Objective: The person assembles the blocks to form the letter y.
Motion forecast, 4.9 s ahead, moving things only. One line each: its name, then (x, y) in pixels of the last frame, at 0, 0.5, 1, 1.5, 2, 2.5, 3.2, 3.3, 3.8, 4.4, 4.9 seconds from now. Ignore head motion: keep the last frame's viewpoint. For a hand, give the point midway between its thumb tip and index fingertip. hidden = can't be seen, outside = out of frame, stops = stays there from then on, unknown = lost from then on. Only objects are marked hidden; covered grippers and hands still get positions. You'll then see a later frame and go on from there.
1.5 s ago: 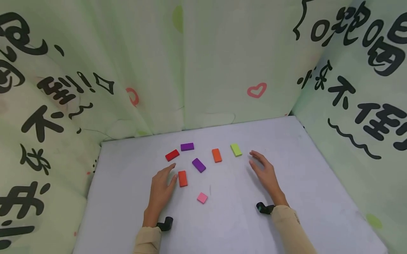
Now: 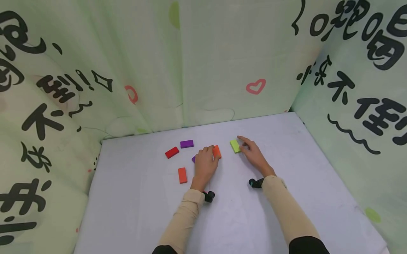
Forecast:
orange rectangular block: (217, 152) (218, 151) (218, 152) (219, 154) (222, 157) (222, 158) (227, 161) stops
left hand: (221, 151) (224, 152) (225, 153) (226, 156) (228, 160) (226, 159) (232, 161) stops
right hand: (243, 142) (242, 143) (242, 144) (241, 145) (239, 146) (238, 146) (238, 147) (237, 147) (237, 148) (237, 147) (235, 152)

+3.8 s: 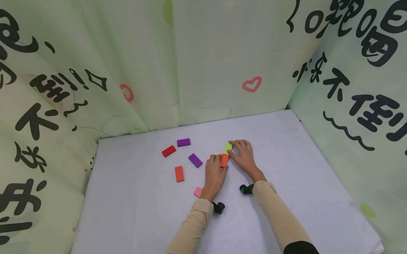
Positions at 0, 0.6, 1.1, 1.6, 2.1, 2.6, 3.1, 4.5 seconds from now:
pink square block: (198, 192) (198, 192) (198, 192) (198, 192) (198, 192) (198, 192) (199, 193) (214, 178)
left hand: (230, 160) (230, 160) (229, 161) (226, 163) (212, 175) (208, 188) (207, 191) (220, 177)

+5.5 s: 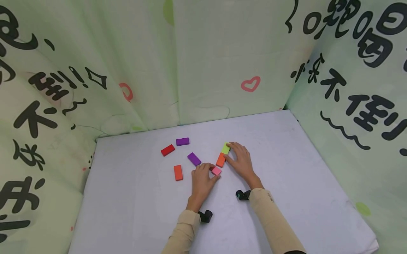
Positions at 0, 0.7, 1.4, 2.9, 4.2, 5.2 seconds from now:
purple rectangular block: (194, 159) (194, 159) (194, 159) (194, 159) (196, 160) (204, 160)
left hand: (222, 170) (223, 168) (222, 168) (215, 163) (203, 158) (210, 158)

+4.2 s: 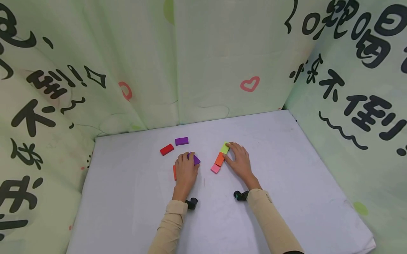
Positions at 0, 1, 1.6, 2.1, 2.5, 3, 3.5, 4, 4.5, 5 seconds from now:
purple rectangular block: (195, 159) (203, 159) (205, 159) (208, 159) stops
left hand: (202, 158) (210, 158) (210, 157) (213, 157) stops

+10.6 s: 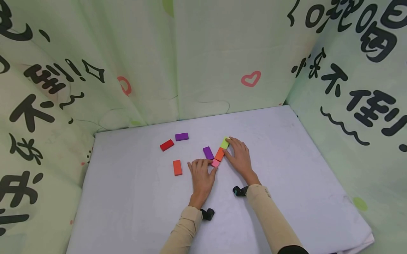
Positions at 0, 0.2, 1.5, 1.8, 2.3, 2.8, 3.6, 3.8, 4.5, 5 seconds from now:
purple rectangular block: (182, 136) (182, 136) (182, 136) (182, 136) (182, 136) (182, 136) (186, 136) (193, 139) (192, 138) (194, 141)
left hand: (220, 163) (220, 163) (212, 154) (213, 154) (209, 151) (196, 140) (201, 139) (202, 137) (197, 136) (200, 138)

